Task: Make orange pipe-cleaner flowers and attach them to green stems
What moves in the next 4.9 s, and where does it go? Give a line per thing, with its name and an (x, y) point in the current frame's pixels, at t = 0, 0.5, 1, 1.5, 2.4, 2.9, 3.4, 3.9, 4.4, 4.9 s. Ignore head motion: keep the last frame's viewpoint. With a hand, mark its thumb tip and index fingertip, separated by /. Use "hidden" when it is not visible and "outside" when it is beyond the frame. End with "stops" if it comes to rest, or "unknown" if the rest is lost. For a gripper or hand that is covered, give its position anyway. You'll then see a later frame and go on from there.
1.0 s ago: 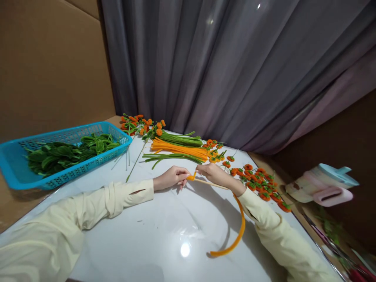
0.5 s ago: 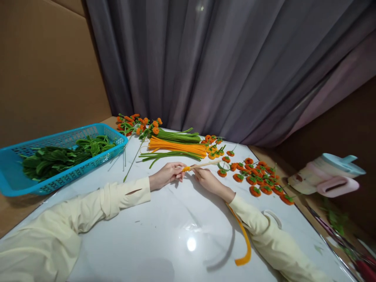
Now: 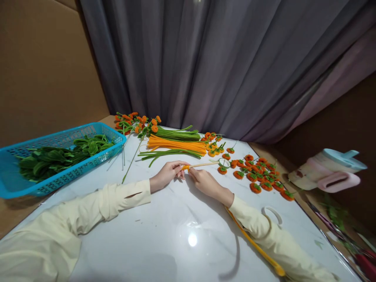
orange pipe cleaner: (234, 219) (242, 229) (239, 225) (240, 227) (246, 224) (243, 214) (238, 200) (234, 200) (234, 201) (219, 215)
thin wooden stick: (200, 165) (193, 173) hidden hidden (196, 178) (199, 181) (203, 184) (201, 170) (200, 169) (197, 170)
left hand: (186, 167)/(189, 166) (182, 170)/(189, 172) (184, 169)/(186, 171) (187, 164)/(184, 174) (187, 172)/(185, 180) (188, 174)/(187, 180) (191, 175)/(191, 174) (189, 166)/(190, 167) (187, 167)/(187, 168) (184, 166)/(188, 166)
right hand: (194, 176)/(190, 176) (190, 178)/(192, 175) (191, 174)/(191, 174) (191, 174)/(193, 176) (197, 175)/(194, 179) (194, 175)/(194, 177) (192, 177)/(191, 181) (188, 174)/(182, 179) (185, 179)/(184, 186) (188, 178)/(185, 185)

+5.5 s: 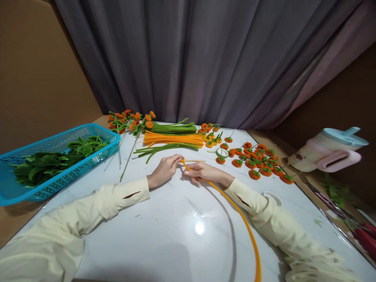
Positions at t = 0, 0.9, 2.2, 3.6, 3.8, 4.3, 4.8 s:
orange pipe cleaner: (229, 199) (238, 181) (227, 180) (219, 183) (218, 183) (216, 183) (214, 183)
thin wooden stick: (192, 161) (189, 174) (201, 168) (196, 162) (196, 162) (195, 163) (190, 167)
left hand: (180, 160)/(185, 161) (185, 166)/(185, 171) (186, 166)/(187, 170) (180, 163)/(188, 161) (176, 166)/(187, 163) (179, 166)/(189, 162) (176, 170)/(186, 167)
right hand: (185, 173)/(185, 179) (191, 174)/(190, 184) (190, 166)/(191, 175) (183, 170)/(186, 182) (184, 172)/(186, 184) (182, 172)/(185, 184) (184, 176)/(190, 187)

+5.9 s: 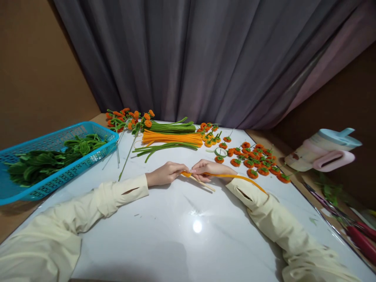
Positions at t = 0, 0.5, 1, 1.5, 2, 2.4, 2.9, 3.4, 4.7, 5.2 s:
orange pipe cleaner: (222, 176) (223, 177) (218, 186) (214, 196) (218, 193) (214, 199) (217, 187) (221, 178) (210, 137) (200, 132)
thin wooden stick: (197, 181) (196, 166) (195, 157) (193, 160) (191, 159) (190, 160) (188, 163) (187, 164) (187, 163) (188, 167)
left hand: (182, 171)/(189, 174) (184, 161)/(187, 160) (183, 159)/(185, 158) (182, 159)/(185, 160) (185, 161)/(187, 162) (183, 162)/(186, 163) (181, 167)/(185, 165) (178, 168)/(184, 165) (182, 167)/(184, 167) (184, 171)/(186, 170)
right hand: (190, 172)/(201, 180) (190, 164)/(193, 175) (186, 161)/(189, 171) (186, 164)/(190, 174) (186, 164)/(189, 173) (184, 165)/(184, 172) (186, 166)/(187, 174) (187, 166)/(187, 175) (185, 163)/(189, 170) (184, 163)/(190, 169)

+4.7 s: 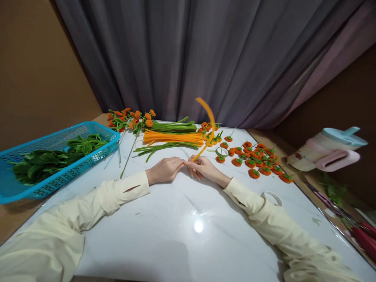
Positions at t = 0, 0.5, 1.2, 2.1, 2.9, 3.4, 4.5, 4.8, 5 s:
orange pipe cleaner: (211, 137) (201, 132) (197, 143) (192, 150) (187, 155) (185, 151) (194, 182) (208, 195) (216, 193)
thin wooden stick: (188, 163) (188, 167) (194, 173) (196, 173) (202, 160) (205, 147) (183, 146) (193, 158) (191, 160)
left hand: (183, 167)/(185, 167) (185, 170)/(187, 170) (186, 172)/(187, 172) (187, 172)/(188, 170) (189, 159)/(188, 163) (186, 148)/(187, 156) (178, 145)/(177, 152) (187, 156)/(182, 164) (184, 158)/(182, 164)
right hand: (186, 163)/(190, 170) (185, 163)/(191, 168) (186, 165)/(191, 173) (186, 165)/(191, 170) (193, 157)/(189, 156) (205, 151)/(192, 150) (178, 156)/(181, 164) (183, 169)/(185, 177) (182, 169)/(180, 176)

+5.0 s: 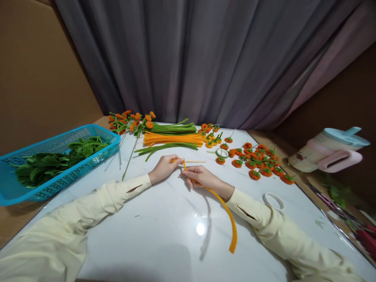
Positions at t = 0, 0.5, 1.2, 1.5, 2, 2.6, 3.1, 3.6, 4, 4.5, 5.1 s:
orange pipe cleaner: (216, 195) (220, 187) (221, 185) (223, 191) (225, 185) (220, 186) (219, 188) (218, 187) (215, 190) (217, 189) (216, 184)
thin wooden stick: (190, 161) (188, 165) (182, 172) (184, 171) (189, 174) (196, 177) (199, 169) (193, 158) (193, 163) (185, 171) (188, 177)
left hand: (184, 160)/(182, 165) (184, 162)/(184, 165) (185, 168)/(179, 173) (187, 166)/(183, 172) (188, 172)/(184, 175) (186, 167)/(183, 172) (187, 164)/(192, 167) (183, 156)/(185, 160) (185, 161)/(188, 162) (185, 166)/(187, 171) (185, 170)/(186, 175)
right hand: (182, 171)/(180, 178) (187, 170)/(182, 177) (192, 176)/(189, 182) (191, 176)/(188, 181) (196, 175)/(195, 181) (193, 178)/(195, 182) (190, 174)/(193, 185) (186, 172)/(190, 183) (184, 177)/(189, 189) (189, 178)/(193, 190) (193, 174)/(193, 185)

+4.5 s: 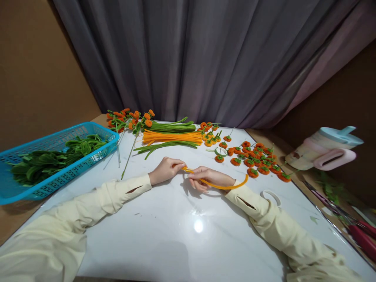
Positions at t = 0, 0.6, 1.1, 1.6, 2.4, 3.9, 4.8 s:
orange pipe cleaner: (216, 186) (215, 181) (216, 180) (209, 183) (210, 185) (209, 183) (216, 177)
thin wooden stick: (184, 169) (188, 175) (195, 180) (197, 163) (196, 162) (189, 162) (185, 172)
left hand: (184, 165)/(186, 169) (185, 168)/(185, 173) (185, 168)/(184, 174) (184, 157)/(189, 158) (185, 158)/(188, 161) (182, 158)/(184, 162) (183, 166)/(185, 170)
right hand: (188, 176)/(193, 188) (193, 172)/(193, 183) (191, 171)/(193, 180) (189, 165)/(190, 176) (187, 165)/(181, 167) (184, 171)/(182, 179) (196, 174)/(196, 181)

